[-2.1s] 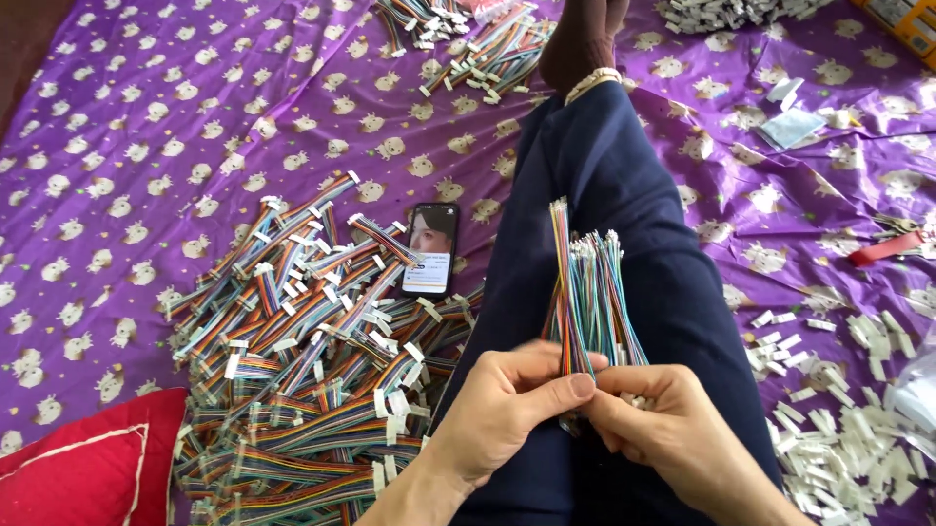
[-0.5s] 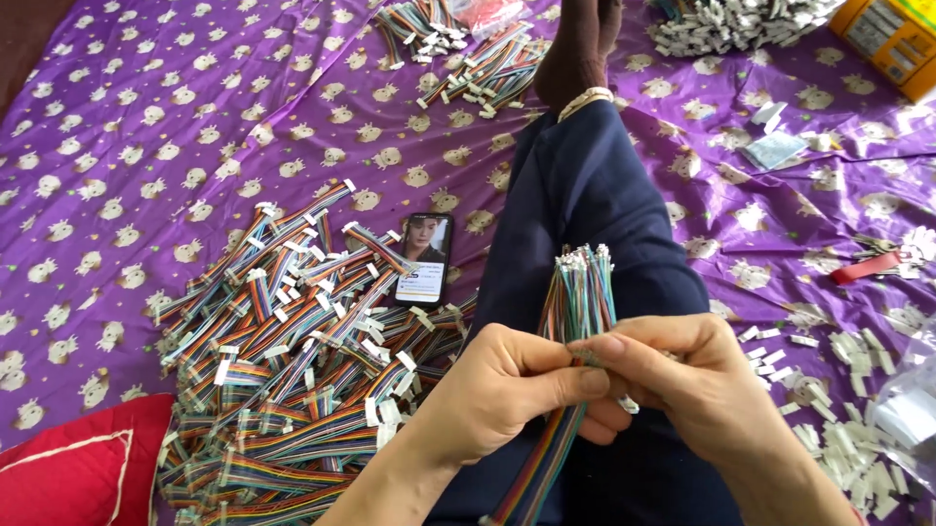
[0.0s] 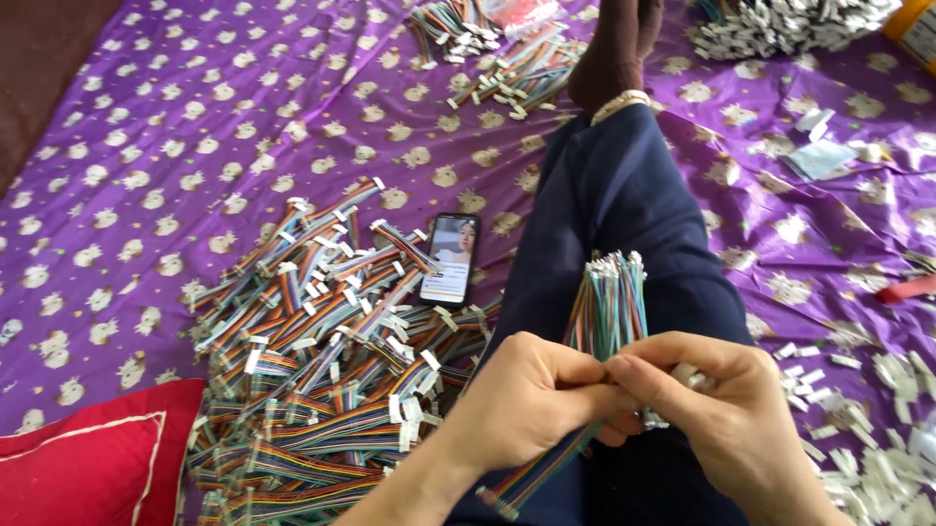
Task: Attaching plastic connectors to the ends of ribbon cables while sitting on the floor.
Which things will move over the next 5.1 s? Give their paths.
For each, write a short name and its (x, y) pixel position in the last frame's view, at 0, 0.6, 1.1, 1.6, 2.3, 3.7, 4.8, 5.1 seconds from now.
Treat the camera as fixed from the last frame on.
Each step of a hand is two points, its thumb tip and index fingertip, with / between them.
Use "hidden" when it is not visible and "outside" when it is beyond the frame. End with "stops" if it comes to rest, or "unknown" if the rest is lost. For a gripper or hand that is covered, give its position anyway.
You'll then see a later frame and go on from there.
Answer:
rainbow ribbon cable: (559, 451) (564, 421) (535, 426) (541, 449) (536, 451) (501, 446) (520, 419) (545, 400)
handful of white plastic connectors: (684, 380) (688, 388) (679, 407) (665, 460) hidden (681, 431) (660, 416) (650, 411)
white plastic connector: hidden hidden hidden (626, 406) (602, 413) (602, 412) (593, 399) (593, 395)
left hand: (631, 395)/(638, 400) (621, 385)/(632, 387) (594, 387)/(604, 392) (601, 416)/(612, 420) (593, 439)/(604, 446) (582, 435)/(576, 450) (577, 418)/(576, 439) (569, 415)/(558, 437)
right hand: (627, 373)/(613, 375) (641, 348)/(611, 364) (664, 365)/(633, 357) (628, 405)/(602, 393) (624, 435)/(597, 417) (623, 420)/(596, 404) (600, 412)/(588, 403) (602, 407)/(587, 392)

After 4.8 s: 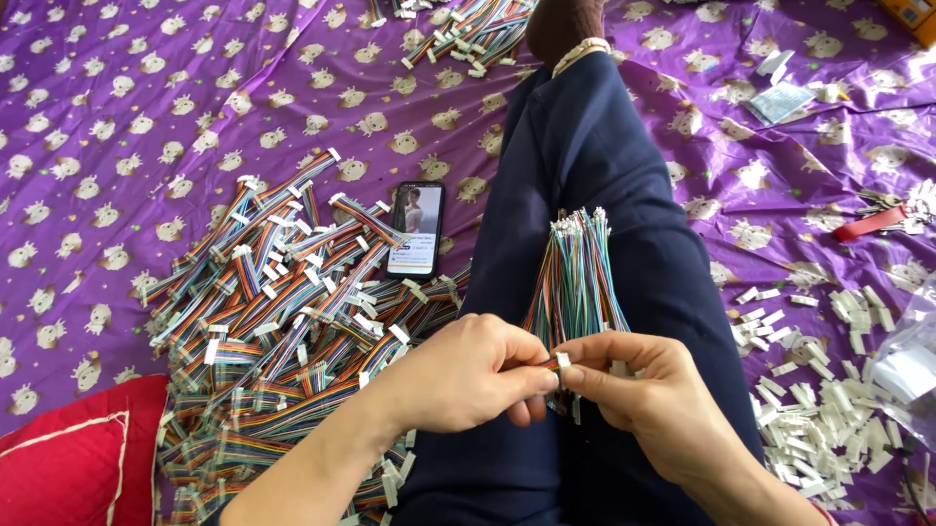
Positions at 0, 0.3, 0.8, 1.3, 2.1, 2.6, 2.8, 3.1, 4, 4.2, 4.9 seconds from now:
rainbow ribbon cable: (490, 389) (515, 367) (516, 374) (511, 388) hidden hidden hidden hidden hidden hidden hidden
rainbow ribbon cable: hidden hidden hidden hidden (539, 317) (550, 348) (530, 322) (527, 317) (558, 444) (552, 451) (541, 442)
handful of white plastic connectors: (632, 373) (621, 369) (625, 370) hidden hidden hidden (634, 442) (624, 434) (651, 415) (661, 409) (666, 388)
left hand: (546, 383)/(546, 404) (538, 381)/(528, 404) (539, 380)/(527, 400) (539, 381)/(536, 409) (508, 341)/(504, 366) (540, 425)/(544, 409) (568, 425)/(596, 402) (556, 356)/(586, 368) (599, 384)/(620, 387) (595, 386)/(619, 385) (596, 384)/(616, 373)
right hand: (572, 374)/(560, 366) (574, 369)/(559, 355) (577, 375)/(561, 363) (571, 376)/(556, 367) (588, 454)/(584, 461) (575, 443)/(550, 461) (572, 445)/(559, 454) (571, 438)/(556, 437) (605, 337)/(559, 344) (614, 340)/(565, 355) (611, 344)/(573, 357)

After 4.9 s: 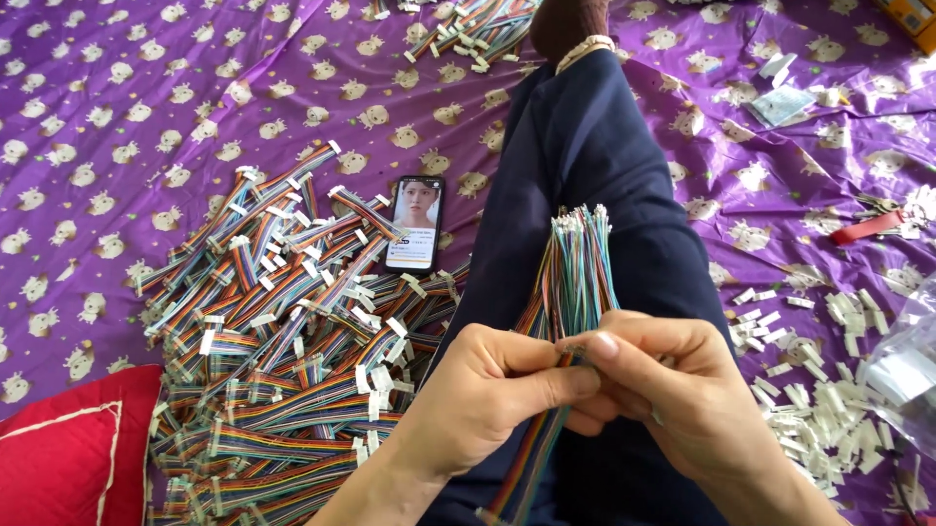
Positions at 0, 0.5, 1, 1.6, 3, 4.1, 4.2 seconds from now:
rainbow ribbon cable: (537, 441) (538, 445) (531, 447) (542, 387) (497, 401) (470, 420) (487, 420)
handful of white plastic connectors: (661, 387) (660, 369) (649, 361) (641, 398) hidden (635, 425) (629, 417)
left hand: (593, 382)/(613, 372) (593, 384)/(613, 381) (588, 381)/(604, 383) (574, 375)/(581, 383) (549, 345)/(564, 360) (532, 375)/(546, 382) (538, 378)/(552, 387)
right hand: (607, 343)/(570, 356) (595, 348)/(562, 361) (587, 345)/(567, 364) (602, 330)/(578, 348) outside outside outside

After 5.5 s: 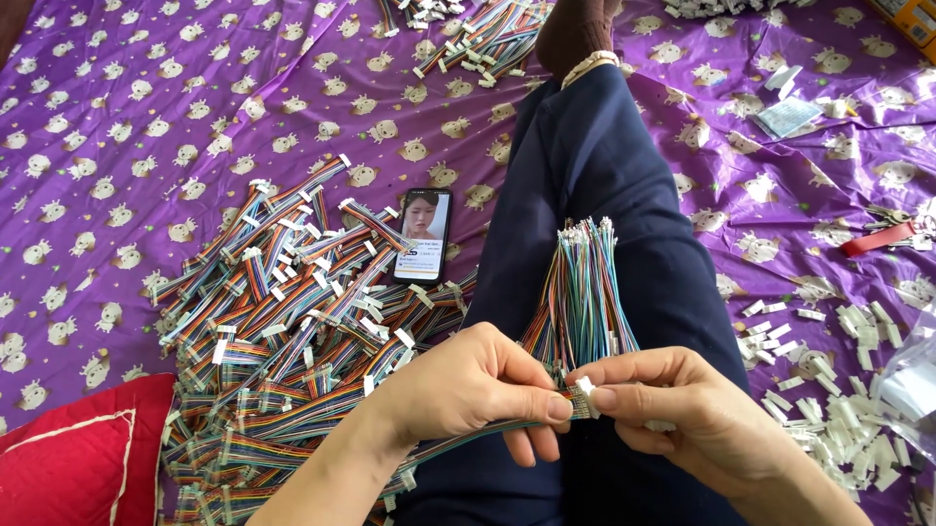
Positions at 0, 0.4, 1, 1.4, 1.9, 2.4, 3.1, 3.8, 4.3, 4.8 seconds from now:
rainbow ribbon cable: (483, 432) (482, 432) (475, 428) (493, 414) (475, 419) (517, 382) (550, 368) hidden hidden hidden
rainbow ribbon cable: hidden hidden hidden hidden hidden hidden hidden (585, 412) (576, 336) (599, 327)
handful of white plastic connectors: (660, 419) (659, 421) (636, 387) (632, 396) (626, 404) (628, 390) (706, 366) hidden hidden (646, 482)
white plastic connector: (586, 392) (583, 392) (572, 385) (570, 389) (565, 395) (571, 373) hidden hidden hidden hidden
left hand: (563, 415)/(562, 430) (562, 414)/(560, 431) (558, 405)/(557, 421) (543, 405)/(534, 436) (545, 409)/(537, 431) (541, 397)/(533, 419) (558, 391)/(515, 394) (568, 421)/(588, 438) (598, 440)/(641, 411) (594, 407)/(596, 404)
right hand: (605, 398)/(576, 391) (600, 395)/(573, 391) (586, 392)/(568, 387) (579, 399)/(566, 390) (573, 409)/(559, 400) (582, 384)/(568, 372) (687, 309)/(653, 329) (597, 493)/outside (611, 448)/(604, 480) (614, 437)/(610, 472)

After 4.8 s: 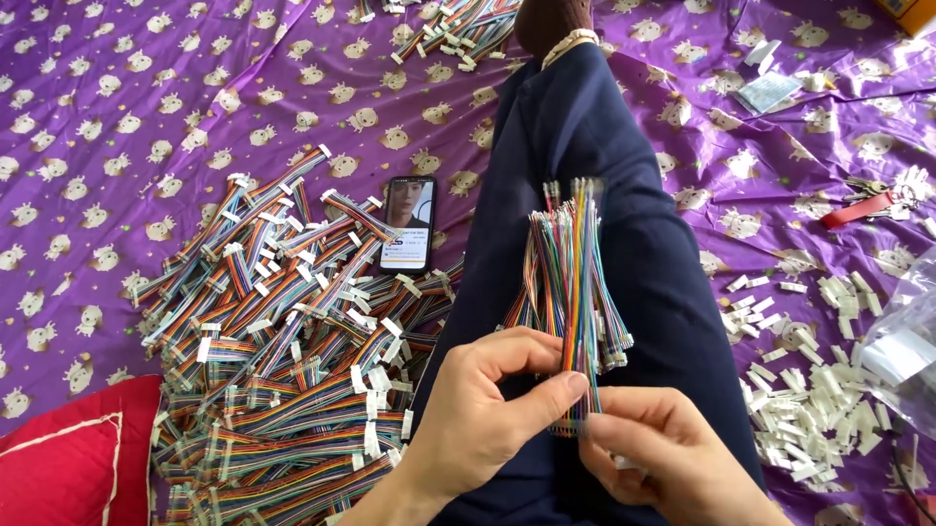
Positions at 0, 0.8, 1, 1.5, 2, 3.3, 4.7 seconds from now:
rainbow ribbon cable: (579, 310) (531, 322) (525, 358) (550, 442) (523, 449) stops
handful of white plastic connectors: (629, 462) (620, 443) (609, 469) hidden hidden (626, 391) hidden
left hand: (574, 389)/(577, 387) (543, 321)/(571, 335) (501, 263)/(532, 273) (594, 379)/(615, 369) (587, 370)/(603, 378) (565, 377)/(585, 380) (557, 382)/(582, 388)
right hand: (597, 419)/(594, 454) (567, 436)/(555, 455) (561, 463)/(536, 467) (613, 328)/(574, 355) (594, 332)/(577, 347) (587, 325)/(559, 360) (572, 341)/(545, 367)

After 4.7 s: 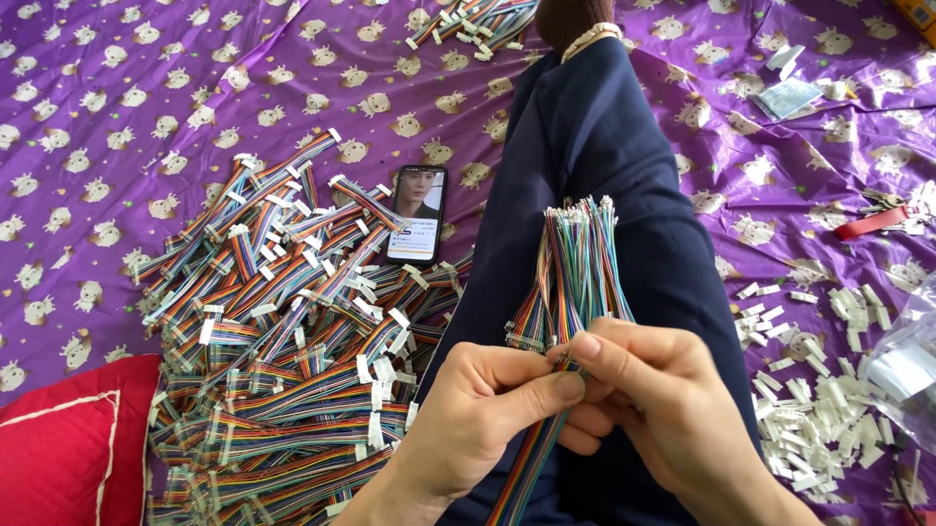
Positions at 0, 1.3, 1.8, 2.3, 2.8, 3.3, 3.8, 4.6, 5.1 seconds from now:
rainbow ribbon cable: (535, 446) (512, 397) (473, 430) (477, 434) (475, 424) (470, 424) (473, 420) (471, 426) (469, 413)
white plastic connector: hidden hidden (578, 356) (555, 374) (572, 393) (571, 386) (563, 383) (555, 375) (547, 389)
white plastic connector: hidden hidden (604, 422) (564, 463) stops
left hand: (576, 383)/(600, 390) (560, 371)/(580, 373) (541, 397)/(551, 404) (538, 405)/(552, 407) (540, 412)/(544, 423) (538, 410)/(536, 426) (533, 408)/(522, 429) (537, 402)/(529, 426) (530, 404)/(514, 421)
right hand: (591, 342)/(561, 367) (611, 329)/(561, 328) (579, 362)/(549, 342) (575, 376)/(550, 386) (593, 407)/(563, 383) (592, 397)/(563, 378) (581, 396)/(556, 375) (567, 391)/(552, 372) (556, 399)/(542, 385)

